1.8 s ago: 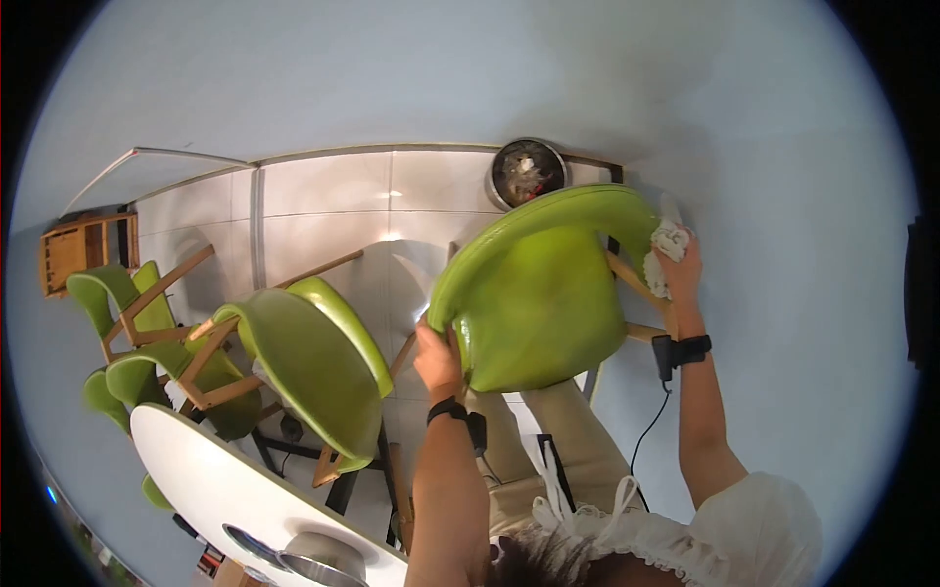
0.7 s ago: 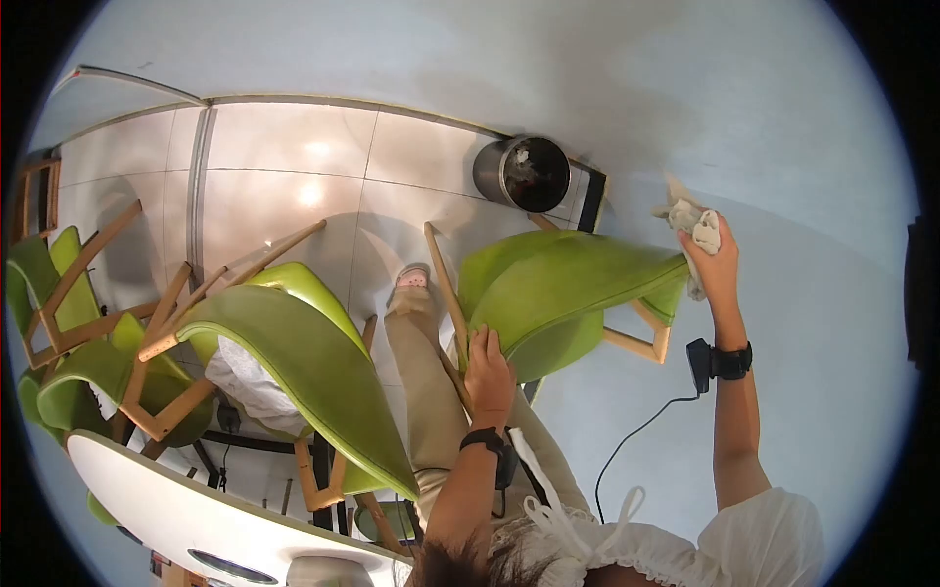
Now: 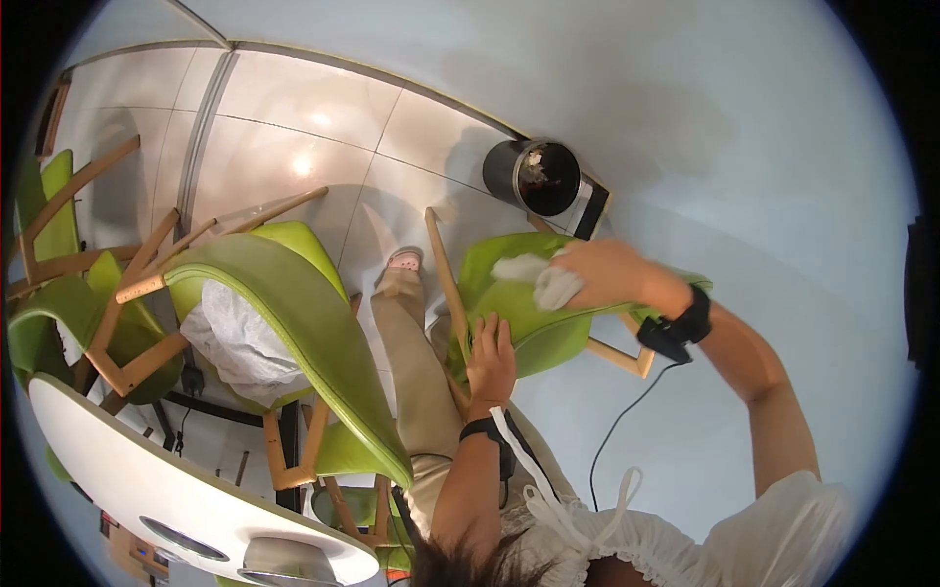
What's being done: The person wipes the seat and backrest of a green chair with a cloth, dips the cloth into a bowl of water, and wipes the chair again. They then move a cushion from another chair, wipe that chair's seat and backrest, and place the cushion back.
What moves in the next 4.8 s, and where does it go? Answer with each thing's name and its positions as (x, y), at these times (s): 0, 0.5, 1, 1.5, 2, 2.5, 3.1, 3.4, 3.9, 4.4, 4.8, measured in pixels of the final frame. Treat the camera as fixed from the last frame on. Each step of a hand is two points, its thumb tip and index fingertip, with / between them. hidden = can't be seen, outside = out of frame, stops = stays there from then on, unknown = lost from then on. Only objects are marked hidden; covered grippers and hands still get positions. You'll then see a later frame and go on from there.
white cleaning cloth: (543, 279) (634, 241) (645, 242) (707, 251) (741, 233) (583, 427) (435, 551) (253, 533) (205, 517) stops
green chair with wooden frame: (543, 308) (544, 304) (540, 303) (583, 302) (600, 290) (616, 320) (625, 316) stops
grey fabric cushion: (241, 340) (241, 340) (241, 340) (241, 340) (241, 340) (241, 340) (241, 340) (241, 340) (241, 340) (250, 328) (257, 330)
left hand: (500, 342)/(502, 322) (503, 346)/(502, 324) (519, 348)/(509, 317) (585, 307)/(589, 281) (594, 301)/(600, 274) (543, 512)/(537, 499) outside outside (236, 526)/(209, 516) (246, 350)/(211, 356) (243, 364)/(224, 350)
right hand: (566, 307)/(555, 277) (643, 262)/(645, 242) (663, 266)/(661, 247) (707, 265)/(709, 251) (734, 259)/(744, 236) (593, 485)/(593, 480) outside (424, 534)/(435, 557) (364, 425)/(382, 393) (358, 430)/(373, 403) (359, 431)/(375, 406)

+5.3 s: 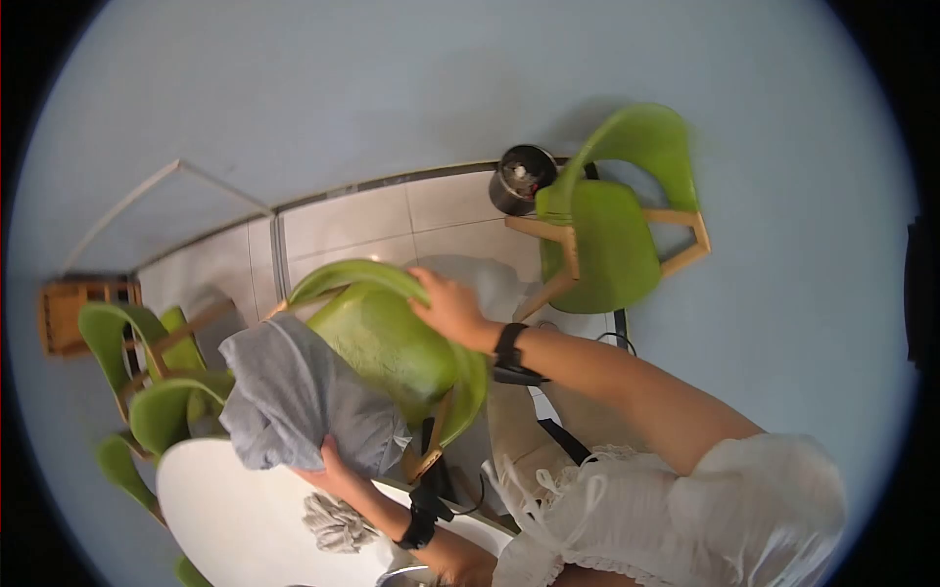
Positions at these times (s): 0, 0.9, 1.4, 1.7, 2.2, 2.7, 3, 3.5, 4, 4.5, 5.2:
white cleaning cloth: (339, 522) (339, 522) (339, 522) (339, 522) (339, 522) (328, 522) (329, 510) (324, 512) (313, 369) (329, 333) (351, 316)
green chair with wooden frame: (394, 349) (383, 355) (383, 355) (383, 355) (383, 355) (379, 339) (375, 317) (377, 314) (366, 304) (339, 281) (337, 295)
grey fabric cushion: (301, 396) (645, 298) (604, 273) (604, 273) (604, 273) (604, 273) (604, 273) (604, 273) (604, 273) hidden hidden
left hand: (330, 433)/(289, 435) (667, 277)/(638, 260) (594, 301)/(575, 297) (528, 371)/(524, 370) (458, 436)/(455, 429) (346, 528)/(321, 546) (332, 512)/(315, 531) (322, 515)/(313, 526) (309, 374)/(289, 381) (327, 321)/(303, 333) (346, 320)/(334, 307)
right hand: (411, 299)/(413, 268) (726, 294)/(701, 292) (686, 302)/(687, 296) (662, 368)/(663, 372) (501, 345)/(498, 317) (449, 290)/(448, 274) (422, 233)/(425, 211) (363, 201)/(326, 172) (366, 197)/(326, 174) (369, 190)/(340, 168) (376, 188)/(348, 161)

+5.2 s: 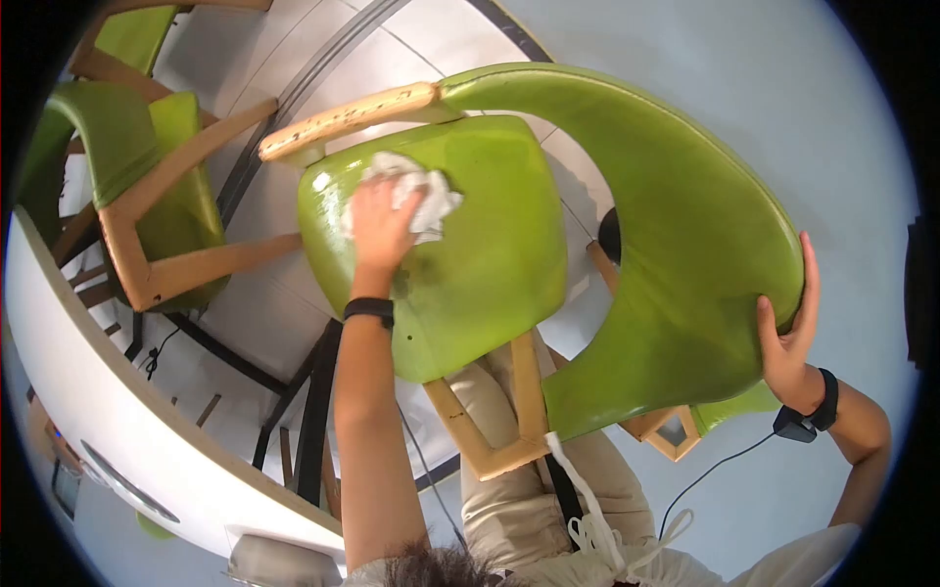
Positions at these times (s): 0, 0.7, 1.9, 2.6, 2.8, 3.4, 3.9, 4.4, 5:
white cleaning cloth: (408, 198) (539, 214) (445, 315) (546, 279) (557, 273) (348, 232) (393, 330) (372, 258) (489, 149)
green chair with wooden frame: (514, 249) (554, 249) (534, 277) (550, 271) (548, 268) (517, 266) (513, 261) (532, 261) (598, 256)
left hand: (413, 215)/(421, 187) (554, 237)/(564, 205) (442, 334)/(455, 307) (561, 294)/(577, 274) (573, 283)/(588, 279) (346, 248)/(342, 218) (391, 350)/(392, 325) (365, 270)/(372, 243) (510, 157)/(508, 130)

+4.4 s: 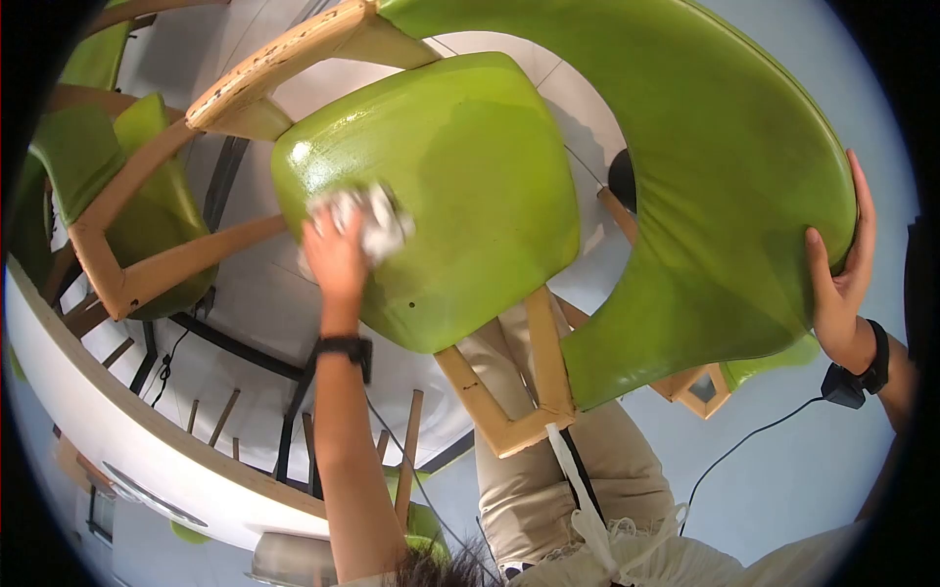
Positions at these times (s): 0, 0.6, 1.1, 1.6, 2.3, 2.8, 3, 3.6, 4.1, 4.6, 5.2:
white cleaning cloth: (363, 226) (484, 89) (422, 159) (449, 191) (405, 322) (466, 352) (503, 420) (471, 364) (584, 360) (564, 307) (550, 375)
green chair with wooden frame: (529, 198) (608, 185) (571, 221) (566, 223) (538, 247) (558, 262) (579, 302) (595, 281) (656, 303) (677, 299) (654, 305)
left hand: (353, 239)/(356, 209) (497, 95)/(490, 65) (413, 176)/(431, 147) (462, 195)/(438, 168) (407, 337)/(394, 318) (476, 368)/(460, 343) (510, 447)/(500, 411) (474, 366)/(456, 337) (586, 377)/(576, 328) (571, 319)/(551, 275) (544, 398)/(551, 351)
right hand: (819, 230)/(844, 157) (817, 232)/(846, 160) (818, 233)/(847, 158) (820, 235)/(848, 160) (821, 235)/(851, 166) (816, 231)/(846, 166) (816, 247)/(862, 189) (816, 239)/(852, 170) (826, 250)/(858, 172) stops

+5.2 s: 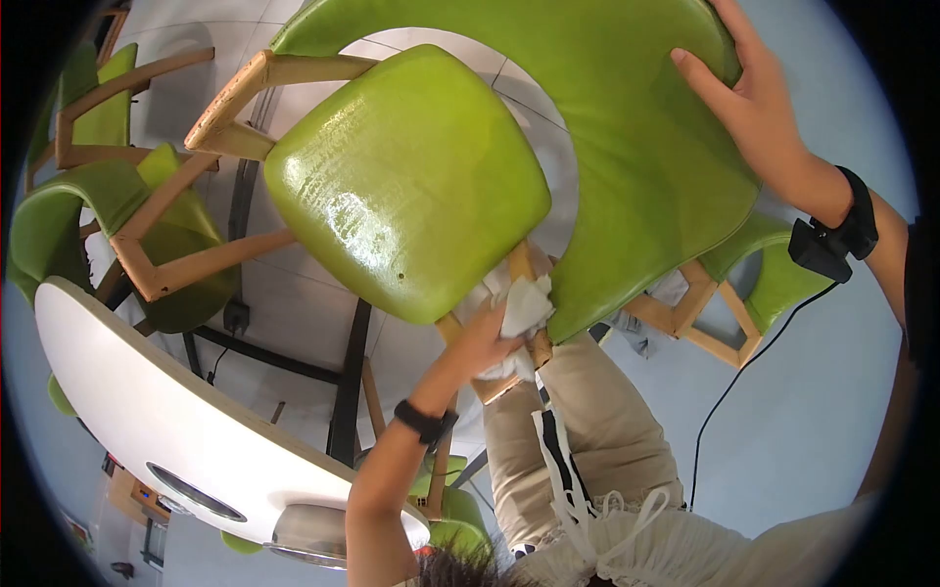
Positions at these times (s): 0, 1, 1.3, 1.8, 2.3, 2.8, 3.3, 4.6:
white cleaning cloth: (521, 314) (478, 365) (443, 333) (467, 360) (555, 388) (536, 395) (524, 415) (604, 121)
green chair with wooden frame: (502, 176) (489, 185) (487, 193) (469, 216) (442, 210) (437, 221) (436, 221) (520, 90)
left hand: (520, 338)/(518, 290) (480, 392)/(472, 352) (450, 353)/(434, 325) (477, 401)/(456, 355) (558, 415)/(543, 374) (519, 417)/(523, 382) (520, 444)/(513, 402) (672, 155)/(584, 109)
right hand: (687, 60)/outside (685, 57)/outside (682, 60)/outside (679, 66)/outside (682, 35)/outside (679, 36)/outside (675, 75)/outside (724, 44)/(671, 11)

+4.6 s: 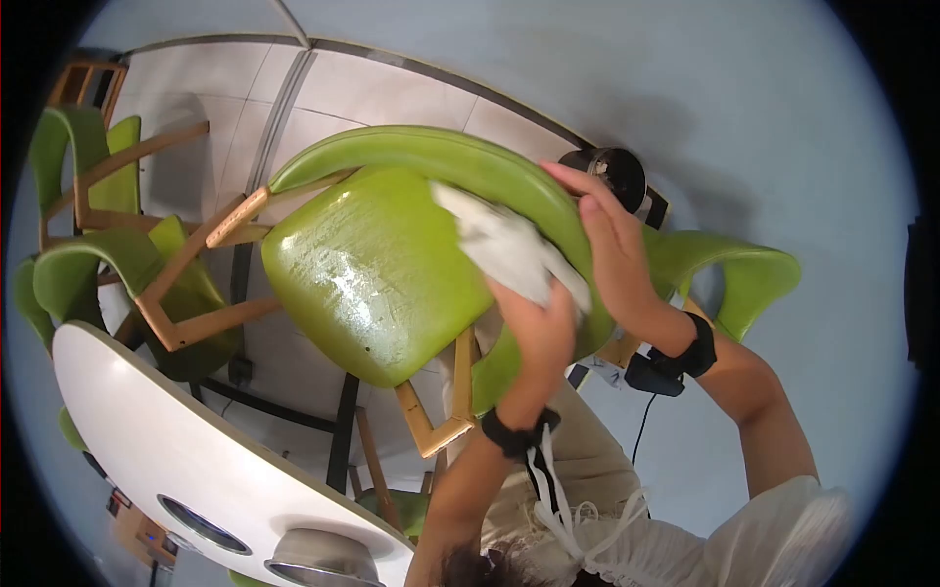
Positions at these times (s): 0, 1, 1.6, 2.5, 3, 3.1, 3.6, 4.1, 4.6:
white cleaning cloth: (510, 247) (509, 271) (327, 185) (495, 367) (492, 216) (465, 179) (554, 294) (491, 370) (488, 447)
green chair with wooden frame: (433, 264) (376, 263) (374, 256) (375, 272) (382, 266) (381, 266) (386, 279) (388, 298) (409, 314)
left hand: (560, 267)/(497, 236) (515, 269)/(487, 247) (304, 184)/(305, 183) (508, 425)/(505, 383) (540, 238)/(477, 191) (514, 203)/(447, 159) (571, 372)/(568, 333) (512, 413)/(509, 386) (496, 475)/(488, 446)
right hand: (583, 194)/(547, 167) (578, 199)/(560, 167) (583, 209)/(563, 173) (575, 207)/(555, 171) (581, 194)/(555, 165) (581, 194)/(557, 165) (581, 188)/(556, 163) (583, 182)/(555, 157) (560, 161)/(555, 150)

